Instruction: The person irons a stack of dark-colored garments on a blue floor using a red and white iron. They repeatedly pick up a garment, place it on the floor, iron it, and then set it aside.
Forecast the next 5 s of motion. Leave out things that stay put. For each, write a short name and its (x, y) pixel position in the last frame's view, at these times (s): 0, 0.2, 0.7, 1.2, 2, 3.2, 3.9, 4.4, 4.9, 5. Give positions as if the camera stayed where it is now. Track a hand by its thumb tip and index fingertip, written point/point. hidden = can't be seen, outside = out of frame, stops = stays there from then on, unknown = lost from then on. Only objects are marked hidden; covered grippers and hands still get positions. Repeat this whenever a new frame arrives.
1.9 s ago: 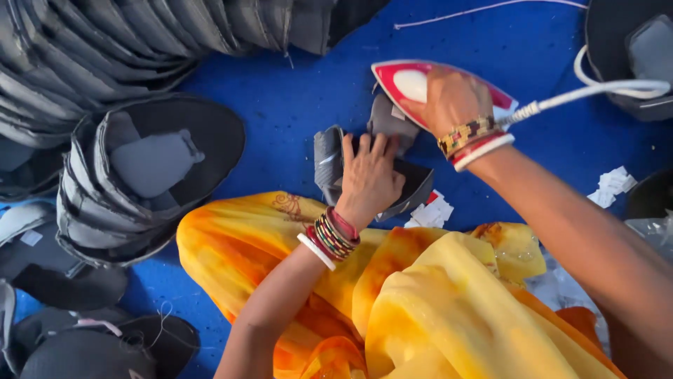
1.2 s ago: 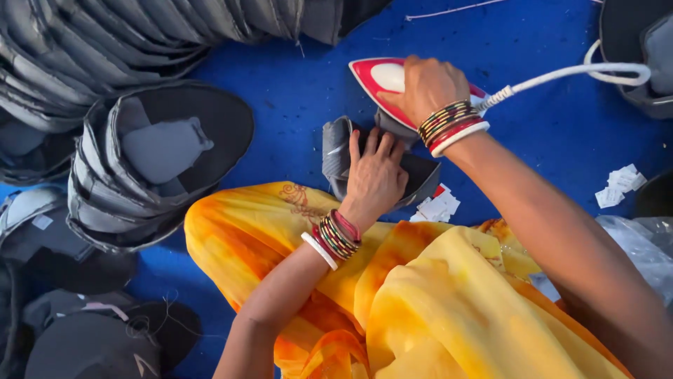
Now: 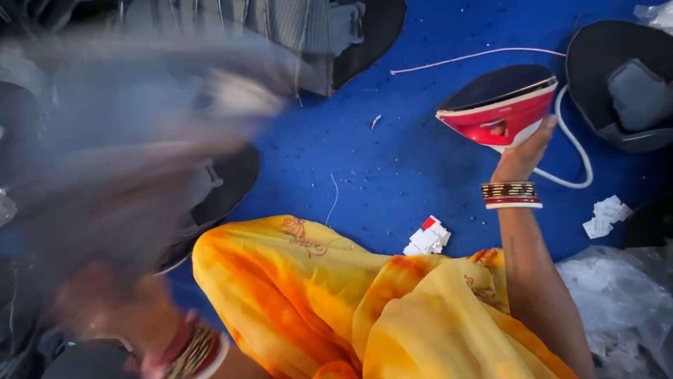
dark grey shoe upper: (210, 184) (210, 184) (197, 173) (204, 165) (375, 162) (388, 155) (373, 165) (371, 169) stops
small white label: hidden hidden hidden hidden hidden (591, 343) (418, 162) (414, 145) stops
left hand: (243, 186)/(258, 151) (209, 180)/(199, 150) (228, 151)/(225, 144) (241, 136)/(234, 125) (353, 185)/(367, 145) (380, 177)/(405, 155) (381, 187)/(399, 164) (397, 186)/(410, 148) stops
right hand: (556, 129)/(539, 100) (558, 120)/(536, 95) (562, 167)/(545, 155) (463, 184)/(453, 187) (387, 170)/(382, 146) (607, 351)/(606, 343) (418, 161)/(418, 159) (421, 145)/(416, 136) (495, 179)/(516, 163) (487, 150)/(533, 128)

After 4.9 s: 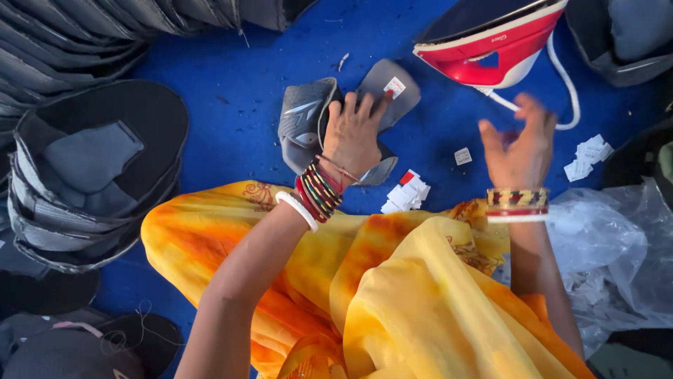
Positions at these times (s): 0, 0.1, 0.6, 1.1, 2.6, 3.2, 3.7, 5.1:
red and white iron: (489, 42) (489, 42) (442, 76) (416, 88) (432, 6) (512, 39) (522, 30) (522, 30)
dark grey shoe upper: (102, 149) (102, 149) (102, 149) (102, 149) (102, 149) (102, 149) (126, 155) (338, 130)
left hand: (373, 142)/(389, 92) (371, 141)/(389, 92) (380, 144)/(393, 94) (386, 152)/(383, 132) (361, 162)/(378, 129) (140, 143)/(44, 110) (180, 134)/(140, 65) (361, 156)/(370, 128)
right hand: (484, 126)/(507, 106) (476, 92)/(529, 62) (400, 78)/(439, 60) (382, 81)/(423, 64) outside (536, 58)/(567, 38) (539, 139)/(538, 133) (414, 106)/(416, 78)

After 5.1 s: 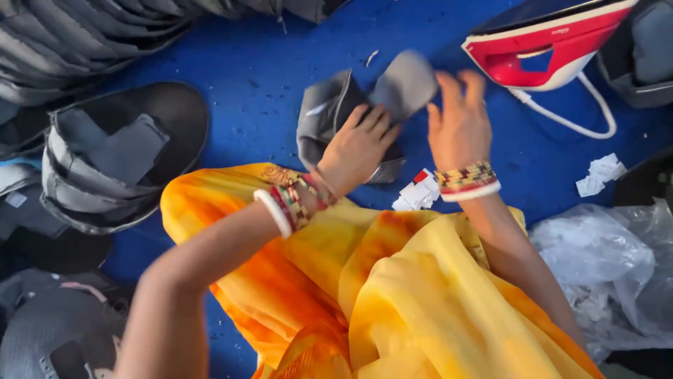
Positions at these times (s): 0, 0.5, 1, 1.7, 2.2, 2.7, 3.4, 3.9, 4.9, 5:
red and white iron: (545, 44) (545, 44) (545, 44) (545, 44) (543, 44) (464, 83) (437, 76) (441, 83) (531, 43) (536, 43)
small white label: hidden (409, 190) (423, 167) (413, 78) (416, 84) (419, 86) hidden hidden hidden hidden
left hand: (376, 150)/(387, 124) (369, 152)/(392, 123) (372, 141)/(394, 112) (388, 131)/(407, 83) (393, 133)/(411, 85) (394, 140)/(410, 93) (382, 147)/(395, 123) (398, 152)/(397, 122) (193, 110)/(167, 64) (187, 111)/(163, 78)
right hand: (434, 105)/(439, 78) (417, 195)/(417, 191) (427, 168)/(421, 164) (416, 78)/(422, 72) (522, 78)/(533, 75) (432, 72)/(471, 59) (408, 62)/(444, 56) (412, 68)/(450, 61) (595, 76)/(550, 61) (599, 91)/(578, 63)

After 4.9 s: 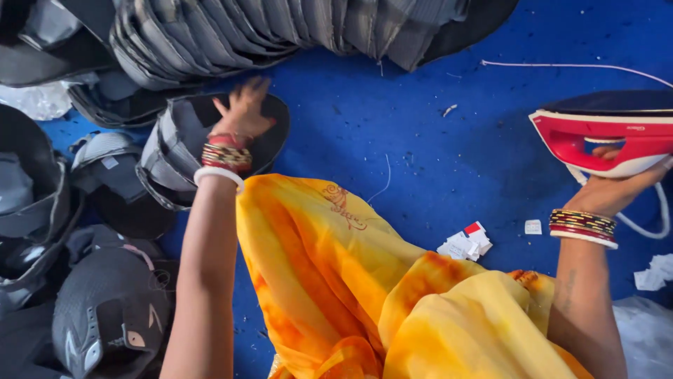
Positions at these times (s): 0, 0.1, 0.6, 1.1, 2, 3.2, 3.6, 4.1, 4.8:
red and white iron: (605, 132) (609, 133) (621, 134) (621, 134) (621, 134) (621, 134) (621, 134) (553, 136) (494, 156)
dark grey shoe upper: (226, 137) (233, 136) (362, 118) (411, 168) (439, 166) (433, 165) (429, 163) (425, 171) (428, 173)
left hand: (275, 123)/(266, 82) (269, 123)/(259, 93) (303, 113)/(293, 75) (373, 154)/(376, 123) (431, 189)/(456, 165) (442, 198)/(468, 144) (443, 192)/(464, 139) (441, 197)/(464, 145) (433, 197)/(433, 133)
right hand: (669, 177)/(621, 152) (672, 193)/(652, 160) (436, 193)/(438, 181) (402, 194)/(398, 166) (457, 253)/(456, 247) (475, 138)/(474, 130) (508, 173)/(532, 170) (533, 127)/(565, 136) (462, 142)/(495, 139)

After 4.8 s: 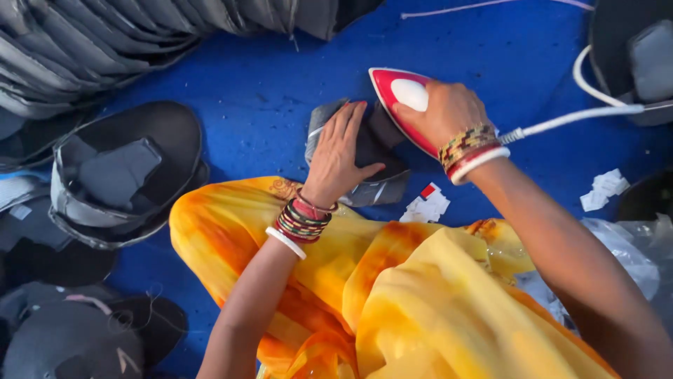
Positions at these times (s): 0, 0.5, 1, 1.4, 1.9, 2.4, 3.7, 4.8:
red and white iron: (426, 114) (428, 120) (428, 73) (533, 32) (541, 50) (534, 61) stops
dark grey shoe upper: (126, 166) (126, 166) (126, 166) (126, 166) (138, 170) (263, 106) (358, 159) (367, 156)
left hand: (380, 168)/(362, 103) (384, 165)/(365, 113) (378, 156)/(339, 93) outside (174, 144)/(137, 108) (233, 110)/(206, 98) (379, 156)/(376, 125) (384, 159)/(387, 146)
right hand: (395, 104)/(426, 93) (400, 114)/(427, 102) (405, 51)/(440, 40) (589, 43)/(540, 41) (602, 93)/(579, 66) (438, 160)/(440, 153) (462, 139)/(458, 135) (432, 150)/(434, 143)

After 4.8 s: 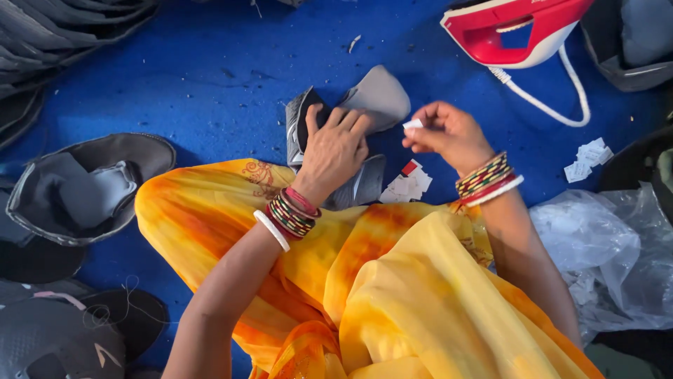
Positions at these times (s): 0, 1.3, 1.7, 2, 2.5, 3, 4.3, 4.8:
red and white iron: (515, 27) (515, 27) (515, 27) (515, 27) (477, 102) (441, 138) (400, 81) (387, 81)
small white label: (412, 125) (389, 87) (388, 85) (385, 91) (389, 93) (389, 89) hidden hidden
left hand: (361, 142)/(364, 128) (369, 129)/(377, 92) (372, 131)/(381, 88) (372, 133)/(379, 89) (378, 134)/(382, 91) (375, 129)/(380, 89) (371, 144)/(360, 139) (374, 143)/(361, 140)
right hand: (412, 131)/(415, 123) (396, 88)/(400, 86) (394, 87)/(401, 85) (431, 92)/(454, 81) (482, 78)/(522, 70) (417, 136)/(460, 115) (384, 60)/(424, 47) (368, 60)/(408, 47)

